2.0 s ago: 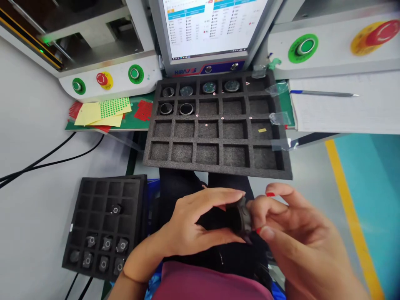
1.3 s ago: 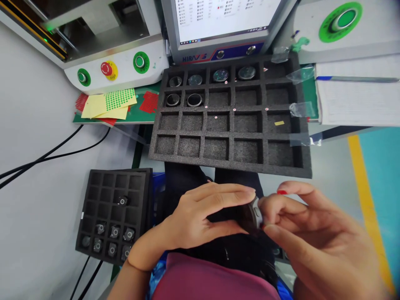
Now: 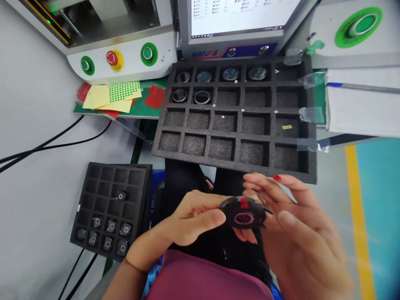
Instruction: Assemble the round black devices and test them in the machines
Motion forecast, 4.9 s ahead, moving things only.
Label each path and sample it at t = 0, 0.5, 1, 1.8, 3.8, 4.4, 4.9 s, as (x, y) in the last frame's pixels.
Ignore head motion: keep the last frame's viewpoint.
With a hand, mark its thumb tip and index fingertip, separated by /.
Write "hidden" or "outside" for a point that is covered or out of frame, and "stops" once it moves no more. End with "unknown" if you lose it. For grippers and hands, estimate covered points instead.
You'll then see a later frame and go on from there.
round black smartwatch: (243, 213) (267, 226) (261, 223) (252, 220) (210, 107) stops
round black smartwatch: (121, 196) (121, 196) (121, 196) (121, 196) hidden (117, 205) (178, 195)
left hand: (238, 230)/(272, 229) (261, 243)/(260, 243) (260, 245)/(262, 228) (241, 230)/(252, 213) (144, 140)/(143, 129) (123, 199)/(121, 199) (183, 197)/(187, 184)
right hand: (280, 209)/(273, 184) (267, 225)/(296, 212) (261, 219)/(288, 220) (295, 232)/(283, 214) unknown

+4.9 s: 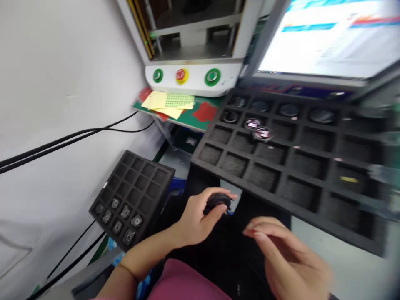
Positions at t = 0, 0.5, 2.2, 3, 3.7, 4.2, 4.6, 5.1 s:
round black smartwatch: (217, 203) (300, 245) outside (268, 243) (320, 273) (327, 274) (356, 287) (333, 245)
left hand: (226, 206)/(230, 196) (295, 277)/(308, 220) outside/(387, 297) (304, 296)/(293, 207) outside/(356, 249) (314, 299)/(380, 253) outside (330, 266)/(351, 248)
right hand: (251, 231)/(252, 236) (308, 248)/(305, 257) (325, 281)/outside (321, 276)/(329, 292) (328, 289)/outside (330, 282)/(323, 292) (363, 292)/(334, 279) (389, 260)/(355, 236)

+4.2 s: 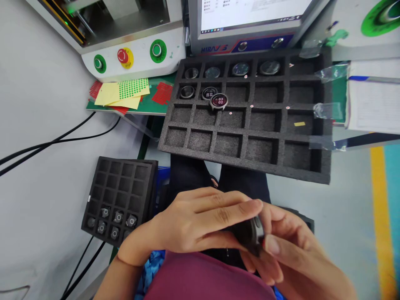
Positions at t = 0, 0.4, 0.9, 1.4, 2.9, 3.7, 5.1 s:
round black smartwatch: (251, 233) (265, 239) (248, 203) (273, 215) (272, 211) (300, 201) hidden
left hand: (254, 254)/(284, 202) (268, 258)/(310, 202) (263, 221)/(281, 196) (280, 224)/(281, 206) (255, 207)/(266, 203) (265, 202)/(275, 199) (209, 97)/(225, 100)
right hand: (259, 238)/(265, 243) (279, 240)/(273, 228) (303, 199)/(281, 186) (277, 205)/(274, 205) (288, 206)/(280, 206) (293, 203)/(280, 191) unknown

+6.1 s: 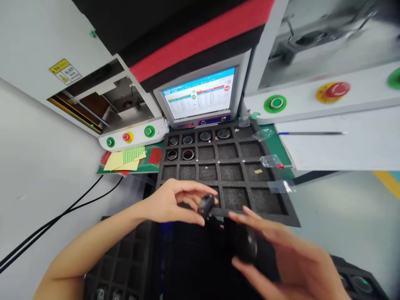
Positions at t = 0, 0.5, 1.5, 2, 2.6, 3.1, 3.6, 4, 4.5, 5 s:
round black smartwatch: (206, 206) (188, 143) stops
round black smartwatch: (244, 242) (214, 141) stops
round black smartwatch: (309, 39) (309, 39) hidden hidden (305, 139) (295, 151) stops
ballpoint pen with blue cap: (312, 133) (312, 133) (312, 133) (312, 133) (312, 133) (312, 133) outside outside outside outside
left hand: (205, 226)/(216, 194) (191, 147)/(189, 140) unknown
right hand: (241, 247)/(255, 226) (205, 142)/(207, 137) unknown

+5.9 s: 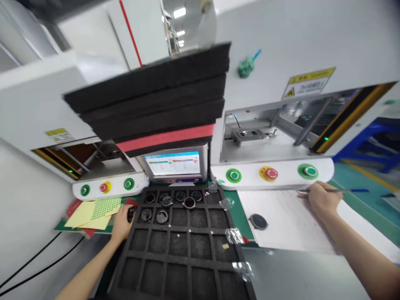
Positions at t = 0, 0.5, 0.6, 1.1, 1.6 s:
ballpoint pen with blue cap: (333, 191) (303, 215) (277, 201) stops
right hand: (303, 177)/(304, 180) (296, 208)/(299, 207) (290, 209)/(293, 207) (221, 216)/(226, 209) (206, 221)/(210, 216)

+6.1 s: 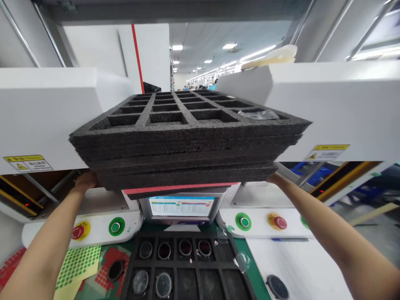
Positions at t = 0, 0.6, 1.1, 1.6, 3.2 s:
round black smartwatch: (116, 270) (116, 270) (115, 278) outside hidden

